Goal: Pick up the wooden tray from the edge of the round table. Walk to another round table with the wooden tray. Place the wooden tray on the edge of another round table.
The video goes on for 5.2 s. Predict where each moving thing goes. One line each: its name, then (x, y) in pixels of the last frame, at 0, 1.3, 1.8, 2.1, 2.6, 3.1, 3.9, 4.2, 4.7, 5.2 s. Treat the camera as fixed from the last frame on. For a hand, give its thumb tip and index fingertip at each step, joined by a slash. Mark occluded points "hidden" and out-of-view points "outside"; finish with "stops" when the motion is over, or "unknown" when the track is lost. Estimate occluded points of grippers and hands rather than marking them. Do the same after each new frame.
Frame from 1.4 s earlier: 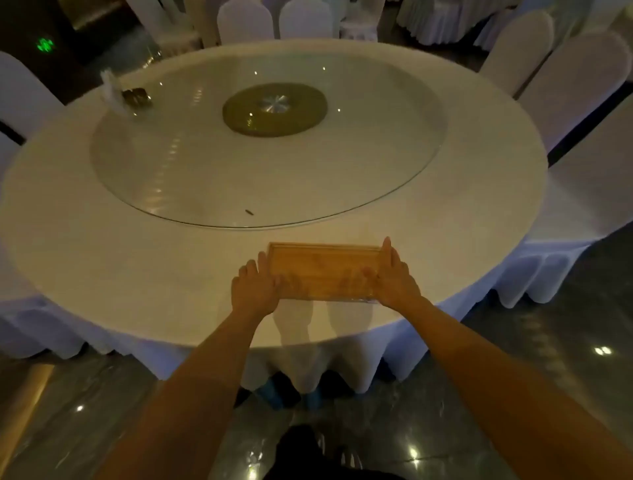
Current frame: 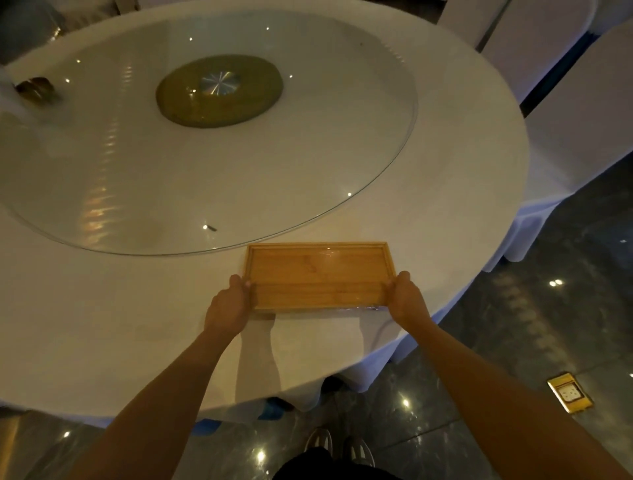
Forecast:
plastic-wrapped wooden tray: (319, 276) outside outside outside outside outside outside outside outside outside
left hand: (245, 279)/(237, 290) outside outside outside outside outside outside outside outside outside
right hand: (385, 278)/(390, 284) outside outside outside outside outside outside outside outside outside

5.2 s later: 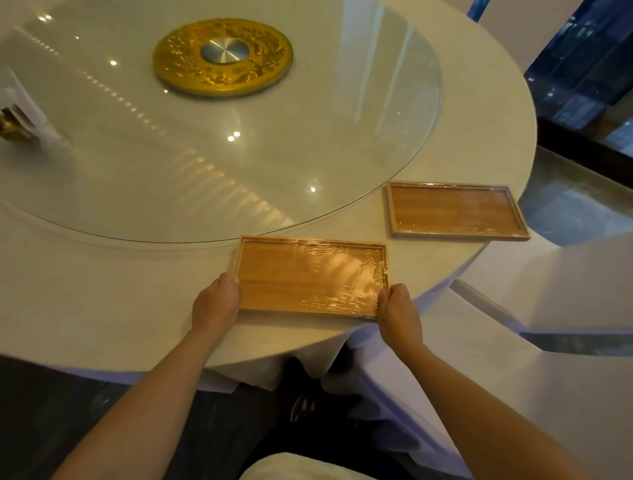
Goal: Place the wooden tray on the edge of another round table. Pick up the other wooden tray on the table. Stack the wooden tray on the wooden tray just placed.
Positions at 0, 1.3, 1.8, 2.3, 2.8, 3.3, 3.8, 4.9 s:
plastic-wrapped wooden tray: (456, 211) (454, 210) (438, 216) (447, 218) (407, 208) (319, 244) (310, 269) (311, 271)
left hand: (233, 275)/(227, 283) (393, 203)/(373, 212) (399, 206)/(379, 215) (404, 204)/(387, 210) (351, 195)/(335, 206) (240, 235)/(230, 246) (231, 268)/(224, 278) (230, 264)/(230, 277)
right hand: (383, 287)/(384, 298) (522, 224)/(521, 224) (510, 232)/(511, 226) (521, 235)/(522, 230) (499, 223)/(491, 231) (394, 257)/(394, 267) (382, 283)/(385, 286) (384, 285)/(388, 278)

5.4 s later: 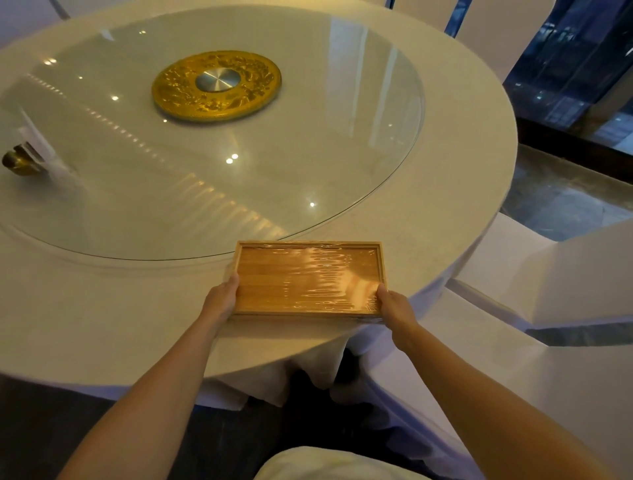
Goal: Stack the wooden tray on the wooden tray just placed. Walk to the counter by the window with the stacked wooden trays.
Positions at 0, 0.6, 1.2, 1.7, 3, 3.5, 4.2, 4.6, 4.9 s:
plastic-wrapped wooden tray: (309, 278) (320, 295) outside hidden hidden hidden hidden hidden hidden
left hand: (238, 269)/(236, 286) (249, 270)/(251, 287) (508, 382)/(480, 385) outside unknown
right hand: (380, 284)/(369, 298) (396, 322)/(385, 325) outside unknown

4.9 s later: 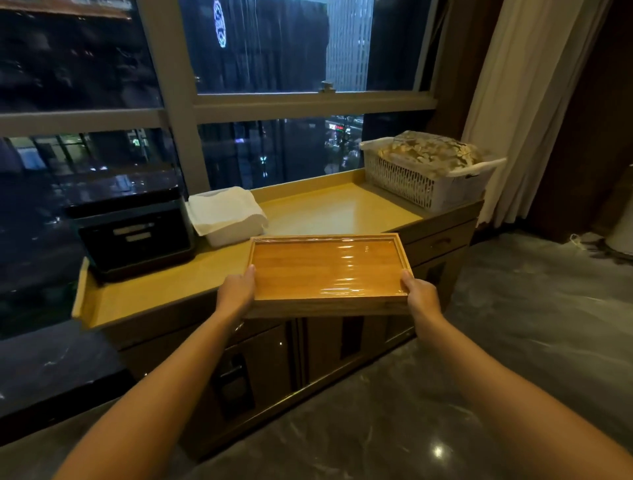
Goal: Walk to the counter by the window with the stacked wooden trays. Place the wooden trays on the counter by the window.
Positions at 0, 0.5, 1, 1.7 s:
plastic-wrapped wooden tray: (328, 267) (334, 198) (315, 186) (304, 191)
left hand: (251, 264)/(259, 289) (291, 198)/(288, 214) (283, 187)/(281, 202) (274, 195)/(282, 203)
right hand: (405, 270)/(394, 279) (377, 192)/(370, 204) (347, 180)/(342, 187) (331, 187)/(328, 191)

